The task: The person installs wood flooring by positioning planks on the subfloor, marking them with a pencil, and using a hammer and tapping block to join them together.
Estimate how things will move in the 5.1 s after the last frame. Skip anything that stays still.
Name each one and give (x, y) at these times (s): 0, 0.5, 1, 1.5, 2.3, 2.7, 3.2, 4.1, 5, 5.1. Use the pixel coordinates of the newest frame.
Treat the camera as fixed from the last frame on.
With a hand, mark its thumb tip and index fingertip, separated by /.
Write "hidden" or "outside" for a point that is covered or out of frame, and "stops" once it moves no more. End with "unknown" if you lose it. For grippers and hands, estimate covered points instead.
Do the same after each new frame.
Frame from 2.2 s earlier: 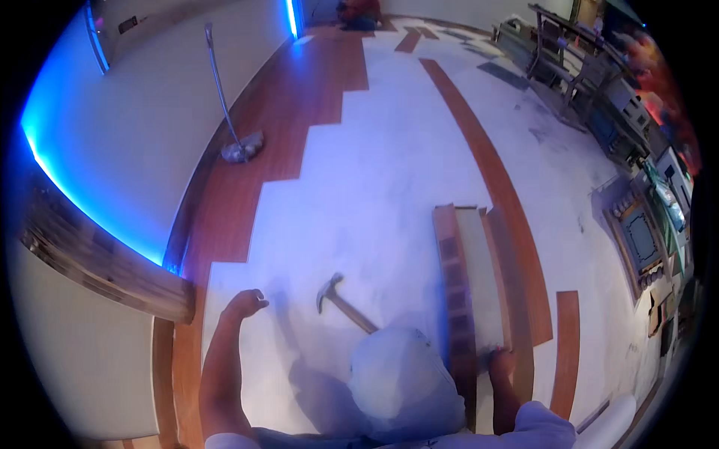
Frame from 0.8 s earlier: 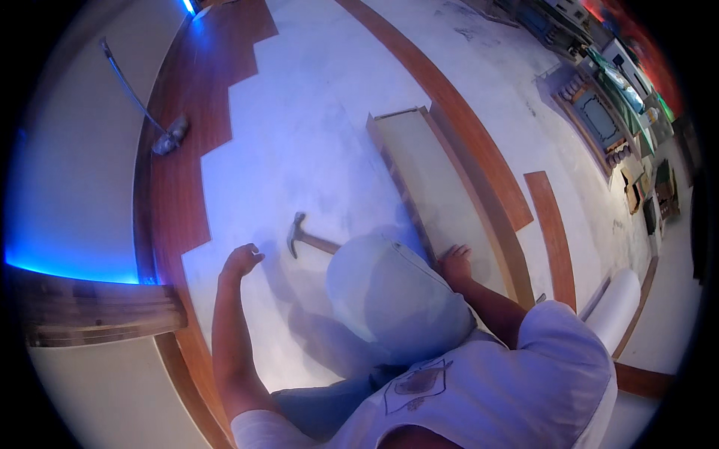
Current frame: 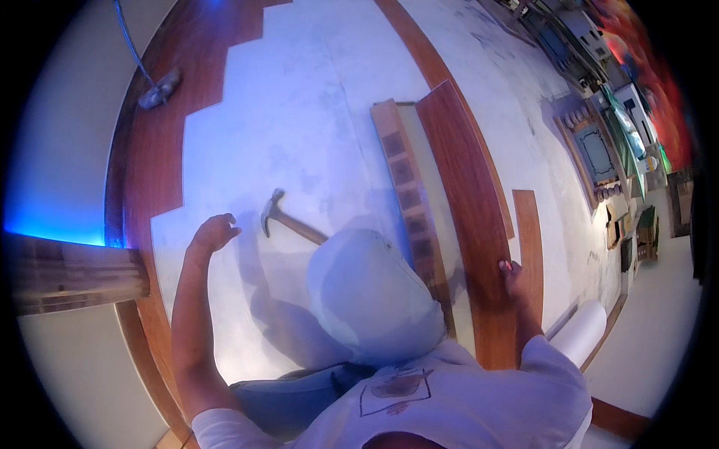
long reddish-brown flooring plank: (476, 219) (462, 167) (273, 208) (218, 362) (221, 336) (217, 341) (202, 327) (200, 325) stops
red pencil: (508, 266) (525, 226) (395, 262) (192, 297) (195, 337) (194, 365) (193, 255) (196, 260) stops
left hand: (239, 231)/(232, 224) (247, 248)/(241, 239) (260, 318)/(262, 305) (233, 396)/(228, 372) (263, 419)/(259, 404) (276, 429)/(270, 421) (263, 435)/(258, 426) (265, 445)/(260, 437) outside outside
right hand: (502, 264)/(507, 271) (523, 220)/(531, 226) (427, 192)/(449, 171) (200, 282)/(193, 268) (200, 336)/(197, 321) (198, 366)/(196, 353) (197, 263)/(200, 258) (194, 264)/(200, 269) stops

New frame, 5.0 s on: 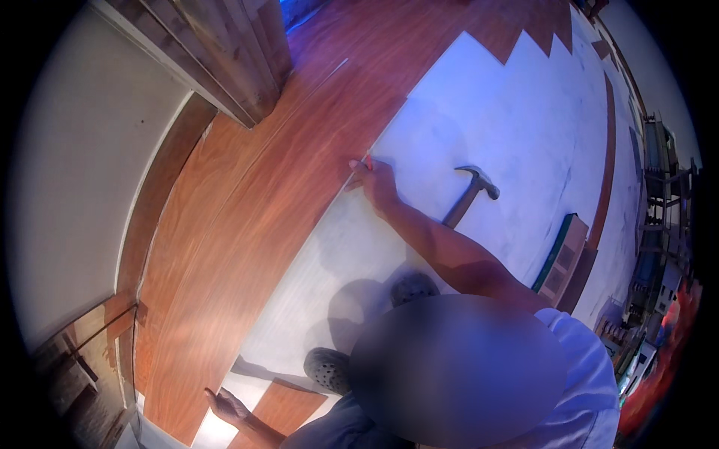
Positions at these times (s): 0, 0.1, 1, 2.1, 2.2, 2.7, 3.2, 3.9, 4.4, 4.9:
long reddish-brown flooring plank: (277, 219) (276, 221) (246, 269) (258, 253) (256, 237) (270, 225) (271, 209) (269, 217) (271, 216) (265, 211)
red pencil: (368, 163) (366, 162) (365, 150) (359, 160) (365, 172) (391, 227) stops
left hand: (203, 393)/(203, 379) (203, 396)/(203, 382) (228, 364)/(235, 360) (215, 326)/(193, 326) (209, 323)/(186, 323) (256, 318)/(238, 296) (265, 322)/(267, 303) (262, 314)/(257, 296) (240, 317)/(229, 297) (236, 317)/(226, 295)
right hand: (353, 160)/(350, 168) (353, 161)/(351, 172) (360, 155)/(367, 162) (362, 156)/(362, 161) (357, 173)/(368, 175) (429, 194)/(440, 199) (422, 179)/(425, 176) (354, 158)/(354, 168) (383, 169)/(383, 173) (458, 190)/(474, 193)

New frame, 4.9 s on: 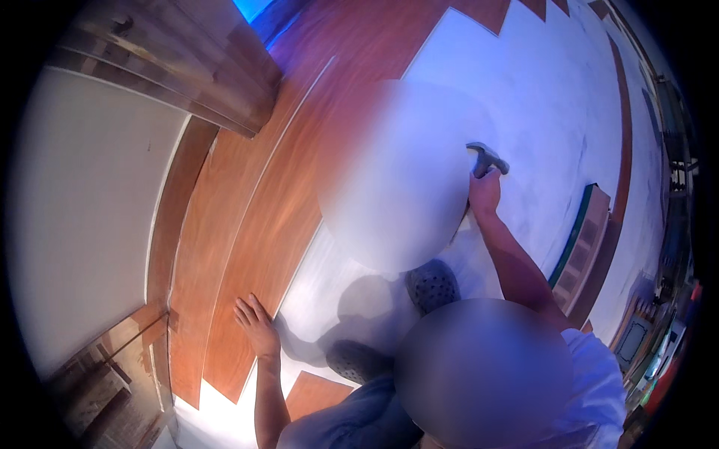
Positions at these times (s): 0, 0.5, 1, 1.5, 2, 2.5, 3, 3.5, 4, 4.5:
long reddish-brown flooring plank: (281, 213) (281, 209) (281, 211) (282, 212) (281, 213) (281, 213) (283, 211) (286, 233) (283, 235) (294, 222)
claw hammer: (479, 180) (417, 164) (404, 163) (398, 163) (397, 166) (400, 169) (396, 166) (417, 170) (422, 176) (432, 176)
right hand: (467, 171)/(485, 173) (423, 130)/(420, 137) (411, 131)/(410, 137) (403, 132)/(402, 138) (403, 132)/(403, 140) (405, 136)/(406, 144) (402, 133)/(403, 139) (418, 141)/(415, 144) (423, 151)/(422, 152) (435, 139)/(431, 152)

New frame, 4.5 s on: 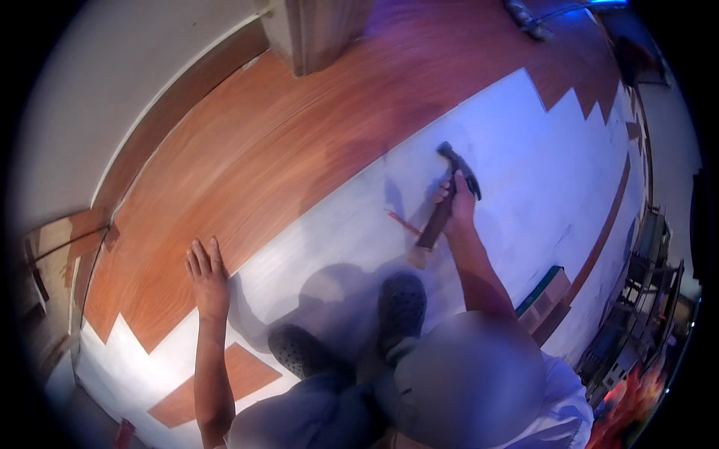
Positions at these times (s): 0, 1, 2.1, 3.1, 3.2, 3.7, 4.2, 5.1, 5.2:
long reddish-brown flooring plank: (286, 183) (279, 184) (250, 209) (205, 249) (207, 251) (204, 253) (204, 254) (224, 232) (226, 232)
claw hammer: (447, 202) (418, 179) (469, 207) (430, 264) stops
left hand: (217, 265)/(213, 240) (213, 269)/(208, 243) (225, 267)/(221, 241) (167, 328)/(157, 310) (173, 327)/(162, 309) (164, 324)/(152, 307) (164, 320)/(151, 305) (180, 321)/(153, 294) (180, 319)/(154, 292)
right hand: (461, 171)/(451, 180) (443, 152)/(431, 158) (466, 183)/(476, 187) (270, 249)/(237, 228) (260, 254)/(224, 233) (258, 245)/(223, 236) (260, 249)/(222, 238) (257, 253)/(232, 229) (254, 251)/(228, 230)

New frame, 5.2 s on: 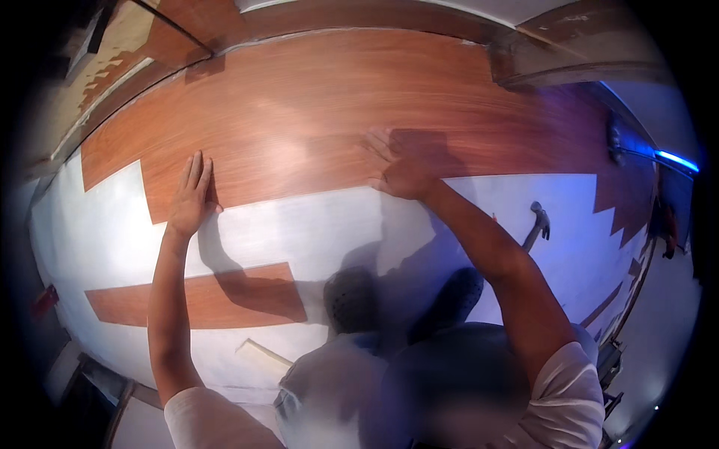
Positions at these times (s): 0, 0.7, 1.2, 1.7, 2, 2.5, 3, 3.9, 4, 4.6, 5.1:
long reddish-brown flooring plank: (331, 148) (362, 135) (362, 135) (362, 135) (362, 135) (377, 133) (375, 135) (347, 130) stops
claw hammer: (532, 236) (530, 237) (524, 244) (536, 248) (532, 257) (456, 271) (443, 260) (450, 257) (457, 261) (468, 259) (489, 259)
white tapping block: (265, 358) (255, 362) (260, 322) (399, 214) (406, 207) (415, 206) (416, 205) (400, 207) (396, 210) (356, 217) (340, 222)
left hand: (214, 206)/(209, 158) (264, 350)/(240, 356) (269, 330)/(226, 310) (379, 236)/(398, 196) (387, 227)/(400, 190) (382, 180)/(381, 151) (382, 180)/(381, 152) (388, 204)/(387, 168) (386, 224)/(384, 185) (332, 233)/(335, 189) (321, 238)/(310, 186)
right hand: (370, 180)/(360, 146) (542, 201)/(544, 194) (530, 220)/(545, 226) (533, 227)/(532, 232) (520, 236)/(521, 236) (433, 278)/(429, 266) (419, 267)/(409, 254) (432, 264)/(428, 251) (438, 266)/(435, 250) (456, 264)/(451, 248) (429, 271)/(419, 258)

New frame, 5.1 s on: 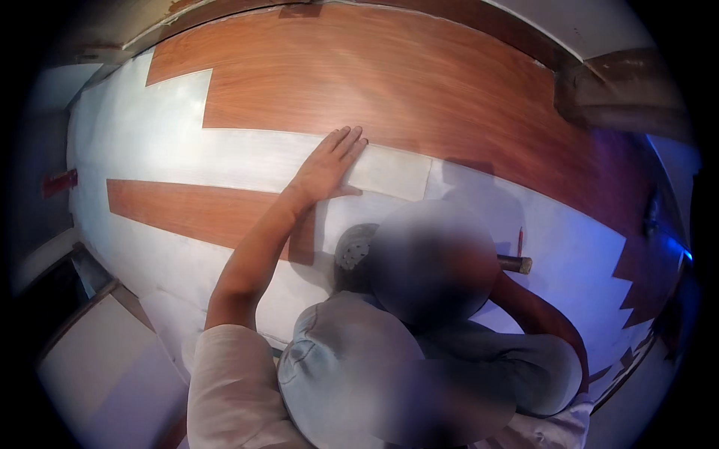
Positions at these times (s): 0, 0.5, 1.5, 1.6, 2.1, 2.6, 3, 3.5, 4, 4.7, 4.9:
claw hammer: (508, 264) (499, 260) (424, 244) (417, 243) (411, 250) (409, 239) (431, 242) (467, 253) (521, 269) (522, 309) (523, 307)
white tapping block: (384, 172) (386, 174) (377, 173) (381, 173) (381, 173) (382, 172) (381, 172) (383, 171) (378, 168) (428, 191) (435, 196)
left hand: (358, 192)/(365, 139) (363, 173)/(372, 133) (360, 152)/(370, 120) (365, 149)/(374, 119) (367, 150)/(376, 119) (362, 150)/(373, 118) (355, 145)/(368, 117) (344, 192)/(367, 142) (337, 189)/(363, 145) (386, 199)/(430, 172) (400, 215)/(431, 178)
right hand: (446, 262)/(441, 246) (432, 249)/(425, 231) (398, 250)/(392, 235) (406, 248)/(400, 230) (400, 253)/(394, 238) (397, 242)/(391, 228) (415, 246)/(414, 238) (442, 254)/(442, 247) (508, 264)/(515, 264) (515, 296)/(525, 300) (505, 257)/(524, 251)

